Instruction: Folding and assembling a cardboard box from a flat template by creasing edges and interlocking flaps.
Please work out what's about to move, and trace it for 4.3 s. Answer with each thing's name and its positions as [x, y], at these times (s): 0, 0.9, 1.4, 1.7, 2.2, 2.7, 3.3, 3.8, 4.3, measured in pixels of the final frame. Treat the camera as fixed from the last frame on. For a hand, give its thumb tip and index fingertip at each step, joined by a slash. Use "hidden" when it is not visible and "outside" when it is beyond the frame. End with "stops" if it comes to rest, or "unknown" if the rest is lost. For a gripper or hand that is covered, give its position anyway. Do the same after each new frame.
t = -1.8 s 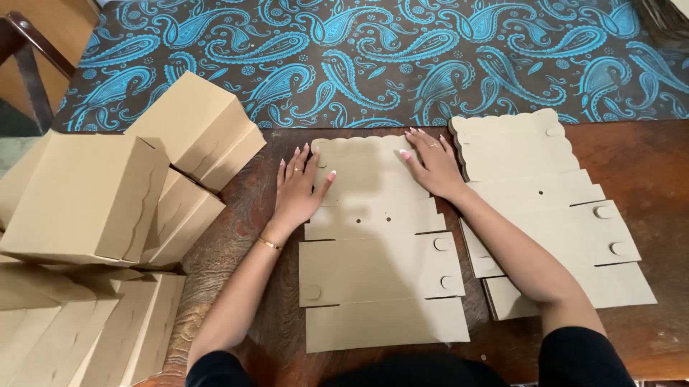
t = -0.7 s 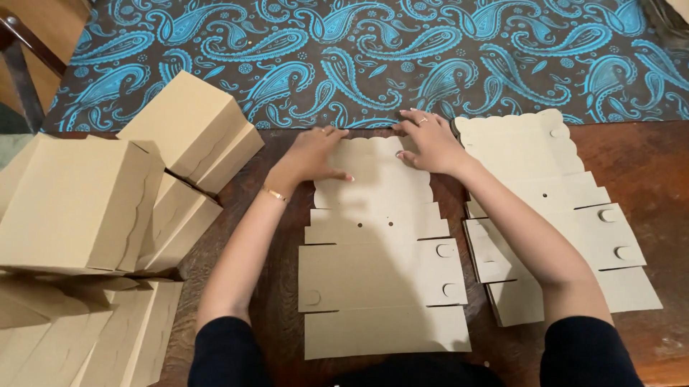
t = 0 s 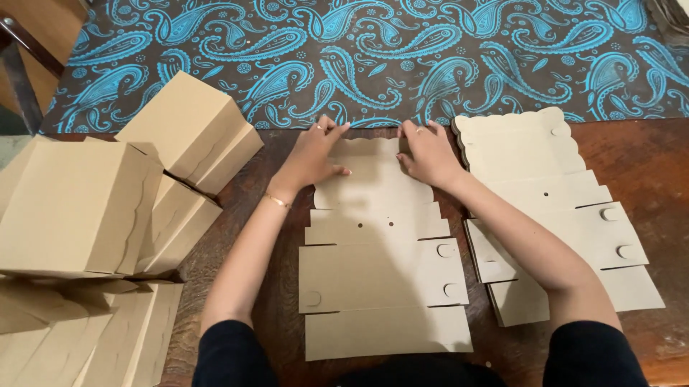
left hand: [345, 176]/[348, 128] [377, 220]/[363, 168] [379, 221]/[364, 166] [380, 221]/[353, 161] [378, 218]/[351, 160] [376, 213]/[352, 160] [378, 205]/[362, 166] [375, 237]/[379, 204] [390, 266]/[381, 222]
right hand: [403, 158]/[404, 139] [377, 196]/[378, 163] [378, 205]/[382, 162] [388, 214]/[397, 167] [385, 277]/[384, 218] [382, 245]/[379, 196] [388, 165]/[402, 150] [393, 159]/[392, 140] [385, 208]/[388, 194]

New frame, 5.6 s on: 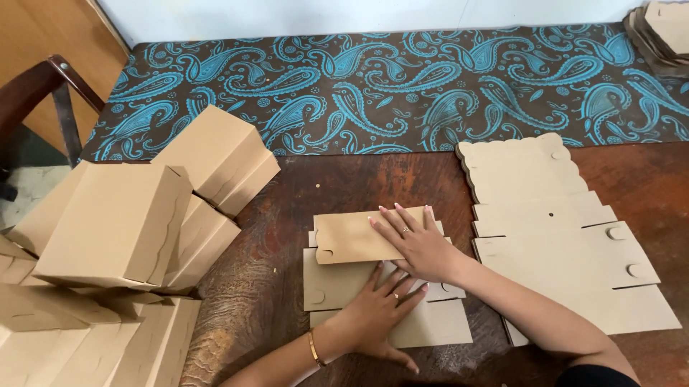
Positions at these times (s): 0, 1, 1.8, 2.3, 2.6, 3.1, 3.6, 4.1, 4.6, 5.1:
flat brown cardboard box template: [380, 256] [387, 252] [379, 249] [381, 245] [382, 243] [383, 225] [382, 217] [372, 212] stops
left hand: [413, 373]/[426, 287] [404, 321]/[420, 311] [413, 287]/[411, 270] [403, 320]/[404, 268] [408, 303]/[404, 277] [344, 239]/[349, 231] [329, 222]/[322, 198] [372, 251]/[365, 216] stops
right hand: [392, 259]/[373, 222] [404, 199]/[415, 170] [431, 294]/[435, 278] [434, 287]/[439, 273] [425, 317]/[410, 259] [426, 243]/[424, 237] [417, 213]/[432, 192] [409, 220]/[388, 197] [386, 236]/[388, 198] [386, 240]/[388, 193]

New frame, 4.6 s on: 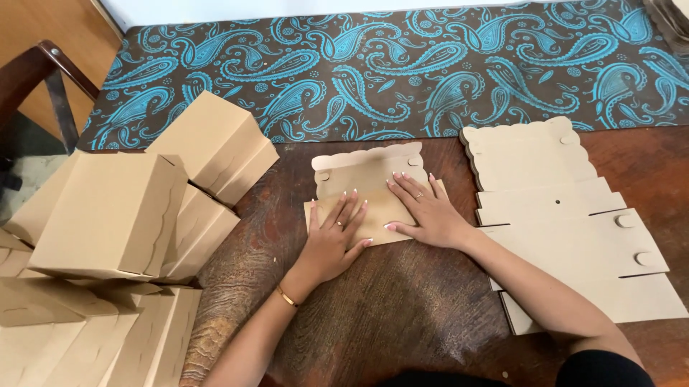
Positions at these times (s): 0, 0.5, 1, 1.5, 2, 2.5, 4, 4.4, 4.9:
flat brown cardboard box template: [372, 201] [372, 203] [373, 202] [374, 203] [387, 206] [386, 233] [392, 244] stops
left hand: [370, 243]/[368, 205] [370, 243]/[368, 205] [371, 245]/[369, 207] [371, 245]/[369, 207] [323, 216]/[303, 172] [321, 211]/[332, 194] [346, 231]/[349, 206] [358, 254]/[345, 197] [351, 223]/[323, 184]
right hand: [388, 226]/[390, 188] [388, 231]/[390, 183] [388, 231]/[391, 187] [390, 245]/[390, 189] [405, 238]/[405, 193] [407, 276]/[405, 249] [416, 347]/[360, 277] [406, 313]/[374, 253] [432, 187]/[444, 155]

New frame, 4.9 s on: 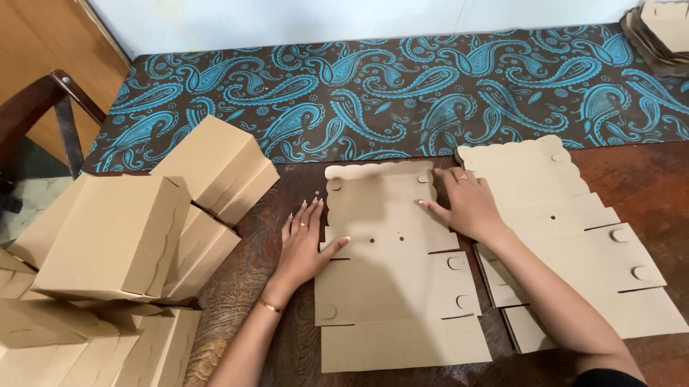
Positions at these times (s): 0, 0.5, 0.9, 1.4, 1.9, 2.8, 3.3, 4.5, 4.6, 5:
flat brown cardboard box template: [391, 258] [390, 256] [388, 258] [387, 263] [388, 268] [392, 274] [391, 275] [393, 278] stops
left hand: [349, 240]/[321, 202] [354, 205]/[325, 180] [344, 203]/[326, 176] [339, 205]/[328, 164] [342, 211]/[333, 171] [349, 205]/[339, 190] [349, 205]/[338, 189] [395, 215]/[384, 183] [404, 213]/[390, 181] [416, 198]/[402, 175]
right hand: [428, 204]/[438, 172] [419, 195]/[434, 168] [411, 193]/[415, 162] [411, 194]/[401, 161] [414, 192]/[414, 153] [404, 193]/[407, 172] [409, 183]/[407, 174] [406, 189]/[408, 178] stops

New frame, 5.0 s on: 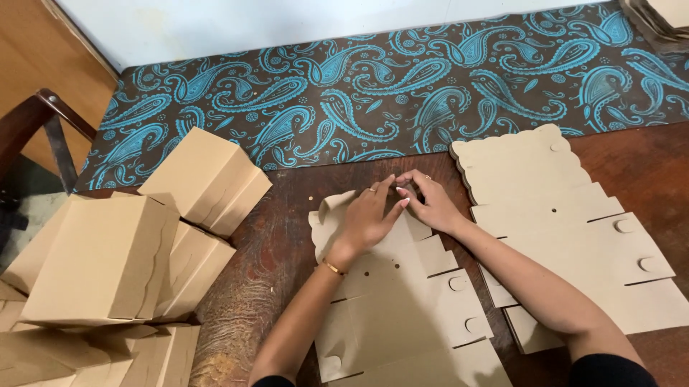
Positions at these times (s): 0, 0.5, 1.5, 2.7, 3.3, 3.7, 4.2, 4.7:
left hand: [407, 202]/[392, 178] [363, 223]/[355, 187] [355, 217]/[327, 174] [361, 224]/[343, 190] [362, 223]/[342, 188] [357, 221]/[344, 189] [305, 193]/[297, 186] [362, 221]/[336, 188]
right hand: [402, 192]/[398, 180] [408, 180]/[407, 174] [400, 198]/[386, 182] [399, 199]/[386, 184] [409, 183]/[401, 173] [388, 219]/[391, 172] [385, 217]/[381, 185] [386, 217]/[382, 184]

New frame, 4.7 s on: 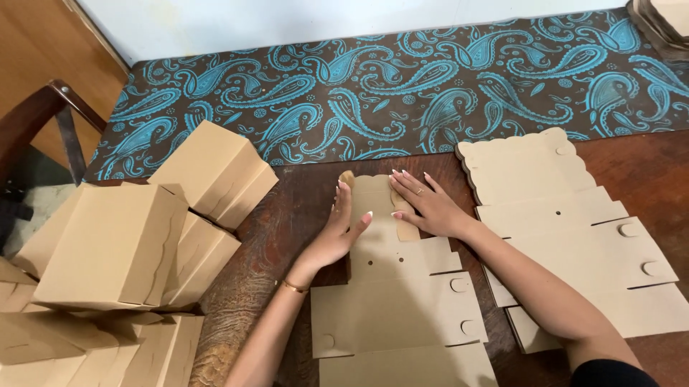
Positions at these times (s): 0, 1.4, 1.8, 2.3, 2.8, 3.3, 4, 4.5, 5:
left hand: [370, 217]/[345, 184] [398, 233]/[364, 197] [397, 232]/[364, 196] [398, 230]/[364, 195] [393, 233]/[364, 196] [378, 219]/[358, 188] [350, 270]/[343, 260] [351, 272]/[360, 249] [349, 267]/[354, 250]
right hand: [394, 215]/[390, 182] [406, 212]/[408, 207] [423, 186]/[417, 178] [412, 192]/[395, 175] [385, 243]/[372, 193] [368, 256]/[365, 207] [370, 247]/[367, 209] [373, 240]/[376, 192] [384, 229]/[386, 207]

